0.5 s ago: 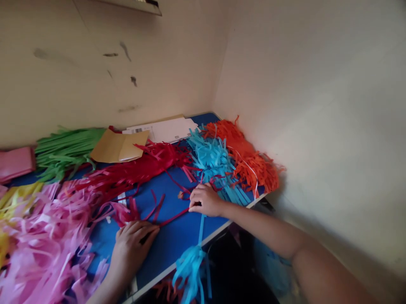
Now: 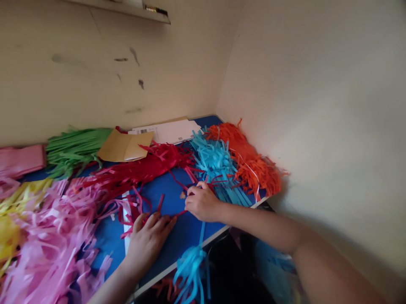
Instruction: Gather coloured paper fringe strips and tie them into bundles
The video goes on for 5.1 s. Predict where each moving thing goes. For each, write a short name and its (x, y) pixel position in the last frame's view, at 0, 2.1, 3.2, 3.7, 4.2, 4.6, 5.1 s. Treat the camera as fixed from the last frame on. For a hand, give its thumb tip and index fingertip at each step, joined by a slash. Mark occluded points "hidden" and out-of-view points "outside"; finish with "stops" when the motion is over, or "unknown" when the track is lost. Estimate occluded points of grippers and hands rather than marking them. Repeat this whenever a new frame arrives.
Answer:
red paper fringe tassel: (178, 215) hidden (173, 293) (172, 293) (176, 294) (175, 300) (176, 289)
right hand: (186, 208)/(188, 210) (198, 178)/(195, 177) (184, 257)/(182, 257) (186, 256)/(188, 255) (185, 259)/(183, 260) (183, 266)/(189, 264) (187, 257)/(188, 260)

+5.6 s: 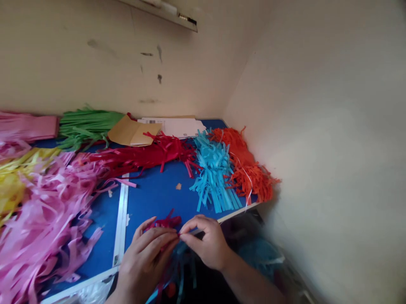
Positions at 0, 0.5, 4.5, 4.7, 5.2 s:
red paper fringe tassel: (167, 241) (172, 234) (158, 275) (159, 277) (168, 261)
white string: (249, 180) (249, 180) (163, 247) (162, 245) (153, 243)
left hand: (175, 239)/(178, 239) (180, 239)/(181, 233) (155, 248)/(154, 244) (153, 250)/(154, 247) (166, 256)/(163, 255)
right hand: (180, 234)/(179, 238) (182, 231)/(183, 234) (169, 247)/(167, 253) (166, 247)/(165, 253) (164, 237)/(165, 245)

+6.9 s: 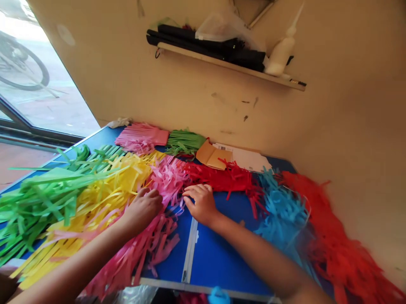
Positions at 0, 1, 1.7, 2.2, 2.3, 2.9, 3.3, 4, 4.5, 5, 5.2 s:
pink paper fringe sheet: (162, 187) (128, 186) (221, 216) (226, 224) (225, 223) (225, 233) (223, 227) (225, 225) (227, 225) (225, 221) (225, 221)
left hand: (162, 205)/(160, 211) (116, 135)/(112, 143) (219, 238)/(221, 234) (222, 246)/(227, 245) (222, 245)/(227, 241) (217, 246)/(224, 246) (216, 222)/(209, 227) (217, 217)/(213, 214) (218, 229)/(219, 229) (218, 228)/(215, 222) (217, 223)/(214, 222)
right hand: (183, 196)/(182, 196) (137, 244)/(147, 223) (268, 214)/(252, 204) (242, 228)/(244, 213) (234, 244)/(237, 220) (237, 248)/(232, 247) (231, 223)/(231, 224) (236, 218)/(240, 218) (242, 240)/(236, 228) (236, 225)/(238, 228) (235, 228)/(237, 227)

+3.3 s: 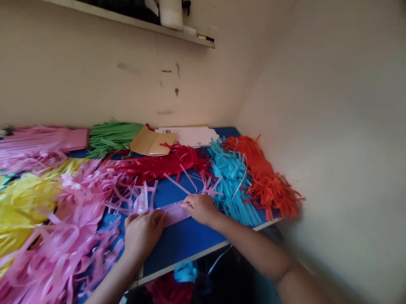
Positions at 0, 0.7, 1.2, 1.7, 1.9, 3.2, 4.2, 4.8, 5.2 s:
pink paper fringe sheet: (174, 213) (176, 210) (177, 209) (175, 206) (175, 206) (176, 206) (174, 202) (177, 204) (177, 205)
left hand: (164, 212)/(161, 219) (164, 207)/(162, 206) (166, 218)/(169, 217) (168, 217)/(165, 212) (164, 213)/(164, 212) (164, 205)/(159, 213) (172, 204)/(171, 207) (162, 210)/(160, 211) (163, 210)/(165, 210)
right hand: (182, 205)/(183, 206) (188, 199)/(191, 197) (195, 215)/(187, 208) (188, 205)/(190, 206) (187, 208)/(189, 206) (187, 200)/(192, 202) (177, 203)/(180, 204) (192, 198)/(194, 199) (194, 197)/(194, 200)

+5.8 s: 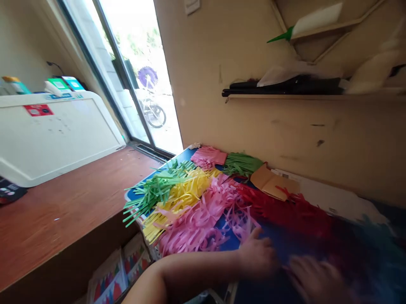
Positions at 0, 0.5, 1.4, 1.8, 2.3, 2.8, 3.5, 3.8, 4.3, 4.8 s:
pink paper fringe sheet: (244, 224) (282, 264) outside outside outside outside outside outside outside outside
left hand: (277, 261)/(270, 264) (268, 254)/(264, 255) (285, 297)/outside outside unknown
right hand: (291, 265)/(284, 269) (300, 273)/(305, 277) outside outside (309, 283)/(306, 277) (344, 270)/(335, 269) (313, 294)/(308, 291) outside outside outside

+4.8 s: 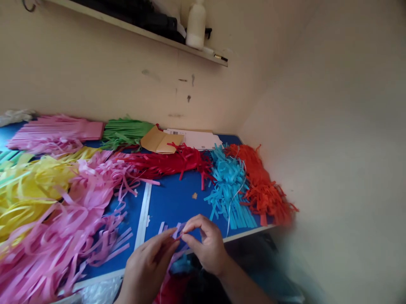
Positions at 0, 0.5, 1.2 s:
pink paper fringe sheet: (171, 253) (173, 253) (177, 239)
left hand: (178, 240)/(179, 234) (180, 245)/(181, 243) (179, 246)/(185, 244)

